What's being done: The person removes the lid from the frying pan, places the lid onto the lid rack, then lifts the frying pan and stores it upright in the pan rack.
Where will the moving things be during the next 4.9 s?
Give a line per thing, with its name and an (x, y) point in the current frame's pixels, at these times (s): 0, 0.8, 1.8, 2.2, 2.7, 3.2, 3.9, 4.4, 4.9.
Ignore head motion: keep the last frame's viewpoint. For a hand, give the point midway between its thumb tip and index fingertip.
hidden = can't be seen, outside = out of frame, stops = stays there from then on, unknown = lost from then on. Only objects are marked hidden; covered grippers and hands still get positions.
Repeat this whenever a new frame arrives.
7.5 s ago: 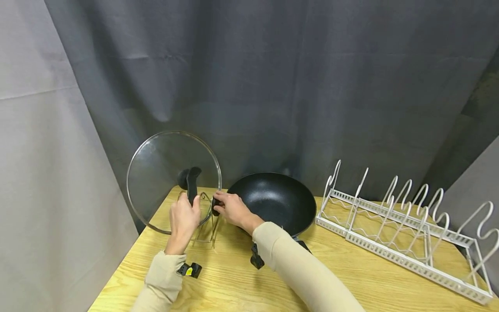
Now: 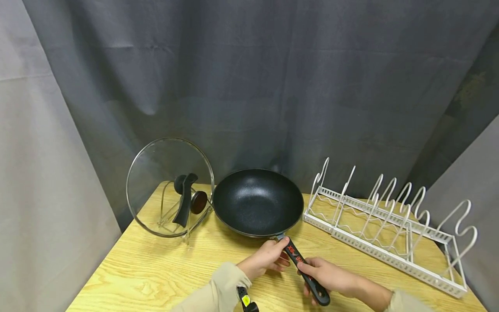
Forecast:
left hand: (295, 242) (298, 233) (292, 236) (291, 238) (288, 238) (285, 238) stops
right hand: (303, 266) (300, 267) (288, 267) (283, 267) (277, 265) (273, 266) (269, 265) (263, 266) (262, 267)

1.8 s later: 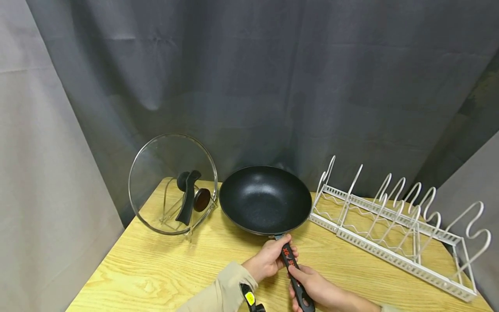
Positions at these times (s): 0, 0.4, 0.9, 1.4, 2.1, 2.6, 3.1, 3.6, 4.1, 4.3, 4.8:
left hand: (297, 236) (295, 238) (292, 238) (290, 238) (287, 239) stops
right hand: (293, 268) (288, 268) (282, 266) (277, 267) (273, 265) (267, 267) (266, 267) (265, 270) (266, 273) stops

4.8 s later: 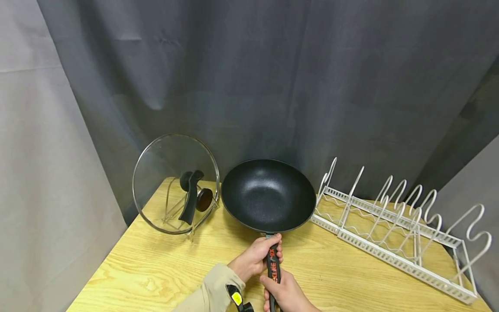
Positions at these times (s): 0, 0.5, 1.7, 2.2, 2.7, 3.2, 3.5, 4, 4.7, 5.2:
black frying pan: (269, 196) (269, 189) (273, 169) (269, 164) (272, 155) (282, 150) (289, 146) (309, 143) (334, 145) (338, 148)
left hand: (287, 236) (289, 231) (299, 226) (300, 224) (301, 216) (309, 218) (313, 218) (324, 218) (341, 220) (346, 224)
right hand: (268, 275) (271, 275) (279, 270) (282, 268) (288, 265) (291, 265) (292, 262) (298, 259) (312, 261) (319, 262)

